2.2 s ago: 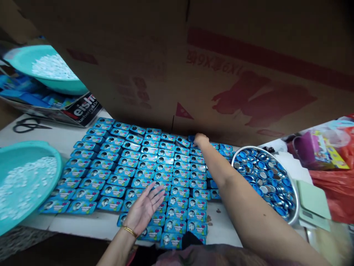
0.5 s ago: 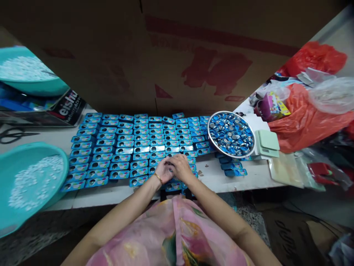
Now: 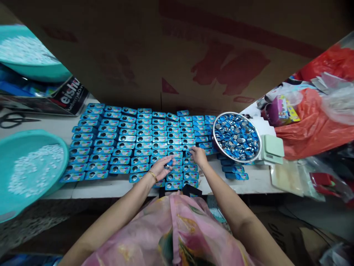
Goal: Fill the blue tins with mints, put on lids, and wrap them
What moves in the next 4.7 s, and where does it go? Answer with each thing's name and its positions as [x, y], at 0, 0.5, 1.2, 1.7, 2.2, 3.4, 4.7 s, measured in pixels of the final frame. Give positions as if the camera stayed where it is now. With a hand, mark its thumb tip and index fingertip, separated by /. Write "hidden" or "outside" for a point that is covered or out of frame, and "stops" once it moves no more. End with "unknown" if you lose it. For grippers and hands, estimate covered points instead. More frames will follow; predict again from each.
handful of blue and silver round lids: [168, 167] [170, 159] [169, 156] [168, 153] [165, 154] [166, 152] hidden
left hand: [171, 159]/[173, 156] [171, 158]/[173, 153] [170, 152]/[170, 150] [171, 149]/[169, 149] [166, 148]/[169, 147] [163, 141]/[170, 142] [154, 146]/[157, 144]
right hand: [191, 151]/[190, 149] [188, 154]/[190, 148] [185, 148]/[187, 141] [173, 153]/[172, 152] unknown

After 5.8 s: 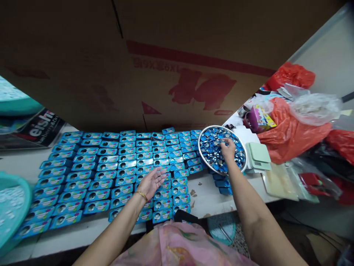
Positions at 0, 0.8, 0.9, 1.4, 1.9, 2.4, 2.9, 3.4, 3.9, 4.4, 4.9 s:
handful of blue and silver round lids: [226, 144] [154, 176] [152, 175] [141, 175] [129, 189] [138, 178] [131, 182] [118, 191] [125, 178] [131, 177] [121, 186]
left hand: [158, 170]/[161, 168] [154, 164]/[156, 165] [151, 164]/[153, 165] [140, 164]/[141, 165] [129, 176]/[129, 177] [138, 165]/[139, 166] [128, 170]/[128, 168] [115, 181]/[116, 178] [123, 169]/[123, 167] [127, 171]/[128, 170] [120, 179]/[121, 179]
right hand: [223, 142]/[222, 139] [154, 169]/[149, 170] [162, 151]/[159, 151] [169, 144]/[170, 140] [168, 145]/[169, 139] [140, 174]/[140, 170] [144, 161]/[146, 160] [154, 138]/[156, 133] [131, 165]/[128, 163] [134, 165]/[131, 165] [154, 147]/[156, 142]

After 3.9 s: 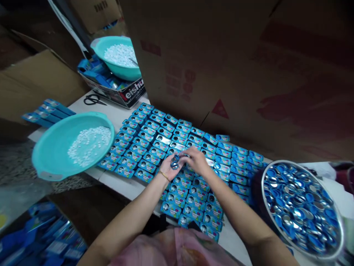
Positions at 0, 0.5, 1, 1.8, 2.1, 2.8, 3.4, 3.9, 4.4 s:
handful of blue and silver round lids: [175, 163] [180, 165] [170, 169] [167, 187] [168, 190] [173, 180] [177, 180] [175, 181] [181, 193]
left hand: [175, 153]/[177, 152] [178, 158]/[180, 157] [171, 162]/[171, 161] [170, 179]/[172, 178] [173, 181]/[175, 179] [175, 173]/[179, 168] [181, 177]/[184, 171] [179, 180]/[183, 170] [186, 189]/[191, 179]
right hand: [186, 155]/[183, 151] [189, 157]/[185, 155] [204, 145]/[208, 141] [203, 213]/[199, 207] [213, 182]/[210, 177] [205, 151]/[207, 144] [204, 162]/[203, 160] [203, 160]/[207, 153] unknown

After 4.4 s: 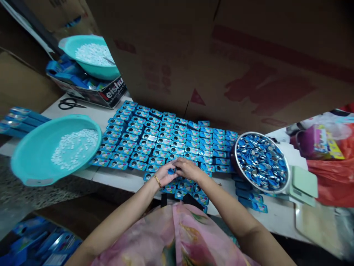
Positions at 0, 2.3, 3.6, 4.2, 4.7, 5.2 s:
handful of blue and silver round lids: [171, 171] [164, 180] hidden hidden hidden hidden
left hand: [176, 167]/[179, 159] [165, 167]/[172, 166] [201, 206]/[202, 209] [162, 194]/[161, 195] [175, 184]/[176, 183] [179, 185]/[179, 184]

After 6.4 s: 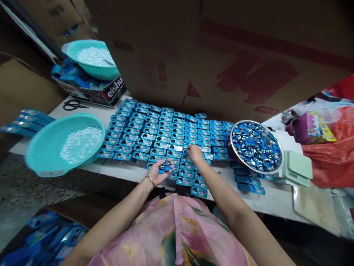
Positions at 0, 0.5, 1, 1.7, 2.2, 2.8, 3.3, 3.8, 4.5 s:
handful of blue and silver round lids: [165, 168] [162, 167] [166, 168] [163, 169] [167, 176] [166, 186] [173, 180] [164, 183] [170, 176]
left hand: [166, 160]/[170, 160] [164, 157]/[167, 158] [168, 156]/[172, 158] [166, 159]/[171, 158] [171, 166]/[175, 163] [165, 177]/[170, 173] [178, 175]/[181, 171] [171, 181]/[176, 176] [177, 170]/[180, 167]
right hand: [188, 151]/[187, 149] [184, 152]/[185, 147] [182, 155]/[181, 157] [182, 157]/[185, 152] [188, 162]/[186, 161] [184, 165]/[184, 157] [181, 178]/[177, 177] [180, 180]/[178, 177] [201, 159]/[205, 154]

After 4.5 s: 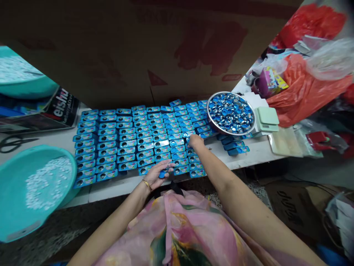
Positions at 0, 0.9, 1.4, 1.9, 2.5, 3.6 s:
handful of blue and silver round lids: [164, 174] [166, 169] [172, 169] [172, 168] hidden hidden
left hand: [168, 166]/[170, 161] [170, 161]/[174, 158] [172, 157]/[178, 161] [172, 161]/[176, 161] [176, 162]/[180, 162] [194, 164]/[194, 161]
right hand: [188, 145]/[191, 140] [189, 152]/[192, 145] [174, 169]/[168, 166] [193, 157]/[195, 151] [189, 167]/[186, 164] [193, 158]/[197, 155]

